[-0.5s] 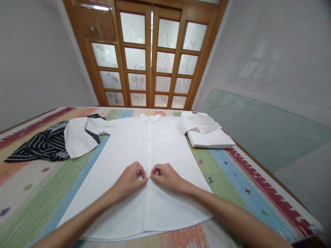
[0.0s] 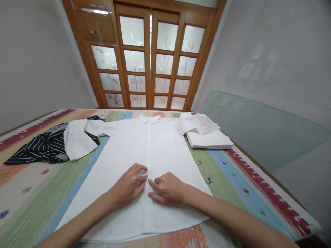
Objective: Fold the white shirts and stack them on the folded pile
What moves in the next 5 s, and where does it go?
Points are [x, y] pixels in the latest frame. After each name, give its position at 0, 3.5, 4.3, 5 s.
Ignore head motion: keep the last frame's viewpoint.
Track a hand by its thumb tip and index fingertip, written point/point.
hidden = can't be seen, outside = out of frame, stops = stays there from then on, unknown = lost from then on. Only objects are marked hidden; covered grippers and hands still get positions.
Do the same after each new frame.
white collared button-up shirt: [148, 160] [149, 167] stops
left hand: [144, 182]/[149, 183] [122, 134]/[118, 133] [118, 137]/[108, 132] [123, 137]/[124, 131]
right hand: [151, 196]/[151, 186] [177, 133]/[173, 133] [177, 131]/[176, 132] [174, 135]/[175, 135]

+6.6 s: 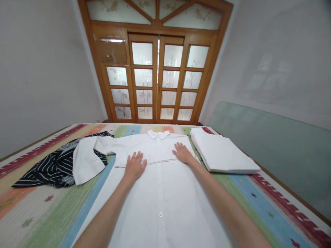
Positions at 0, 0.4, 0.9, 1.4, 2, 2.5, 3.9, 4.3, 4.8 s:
left hand: [144, 161]/[143, 154] [121, 154]/[117, 150] [69, 151]/[63, 157] [85, 115]/[82, 111] [166, 152]/[172, 151] [132, 154]/[134, 144] [119, 151]/[120, 150] [118, 151]/[121, 147] [118, 152]/[118, 152]
right hand: [173, 151]/[175, 145] [173, 154]/[175, 147] [173, 153]/[179, 147] [173, 153]/[179, 147] [180, 143]/[176, 149] [174, 153]/[176, 151] [185, 149]/[187, 146] [184, 150]/[186, 148] [187, 153]/[186, 150]

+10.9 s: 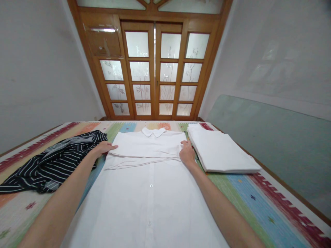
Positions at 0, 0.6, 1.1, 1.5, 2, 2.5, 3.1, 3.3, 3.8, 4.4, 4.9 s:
left hand: [120, 147]/[113, 149] [115, 149]/[110, 153] [113, 148]/[110, 153] [112, 153]/[111, 148] [108, 154]/[109, 151] [109, 152]/[109, 151] [109, 154]/[114, 148] [113, 153]/[116, 149] [115, 144]/[115, 143] [118, 140]/[120, 137] [129, 141]/[128, 137]
right hand: [185, 149]/[181, 144] [187, 149]/[185, 141] [186, 148]/[184, 142] [186, 148]/[184, 143] [184, 148]/[184, 143] [184, 146]/[181, 143] [165, 150]/[166, 143] [165, 152]/[166, 145] [165, 152]/[166, 145] [164, 152]/[165, 145] [163, 156]/[159, 149]

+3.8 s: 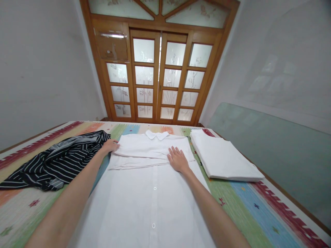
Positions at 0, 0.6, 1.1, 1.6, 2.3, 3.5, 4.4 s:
white collared button-up shirt: [155, 196] [154, 197] [154, 195] [154, 196] [155, 201] [156, 199] [157, 204]
left hand: [119, 145]/[118, 144] [123, 141]/[124, 139] [133, 143]/[131, 139] [130, 142]/[131, 142] [125, 153]/[120, 151] [135, 162]/[137, 153] [126, 212]/[133, 189]
right hand: [168, 155]/[169, 149] [168, 156]/[168, 149] [166, 159]/[163, 153] [168, 155]/[166, 150] [168, 157]/[168, 151] [170, 162]/[168, 162] [187, 226]/[176, 203]

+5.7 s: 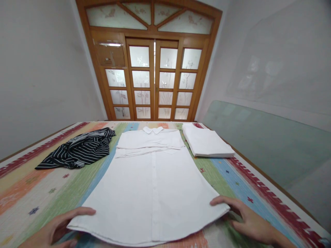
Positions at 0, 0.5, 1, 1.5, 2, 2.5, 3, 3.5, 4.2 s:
white collared button-up shirt: [154, 172] [153, 172] [152, 175] [147, 153] [148, 157] [148, 160] [149, 161] [149, 158] [148, 157]
right hand: [223, 217]/[211, 203] [216, 196]/[210, 197] [224, 164]/[220, 168] [188, 124]/[186, 128] [181, 134]/[180, 132] [180, 138]/[179, 138] [180, 139]/[179, 139] [167, 143]/[168, 140] [170, 174]/[170, 160]

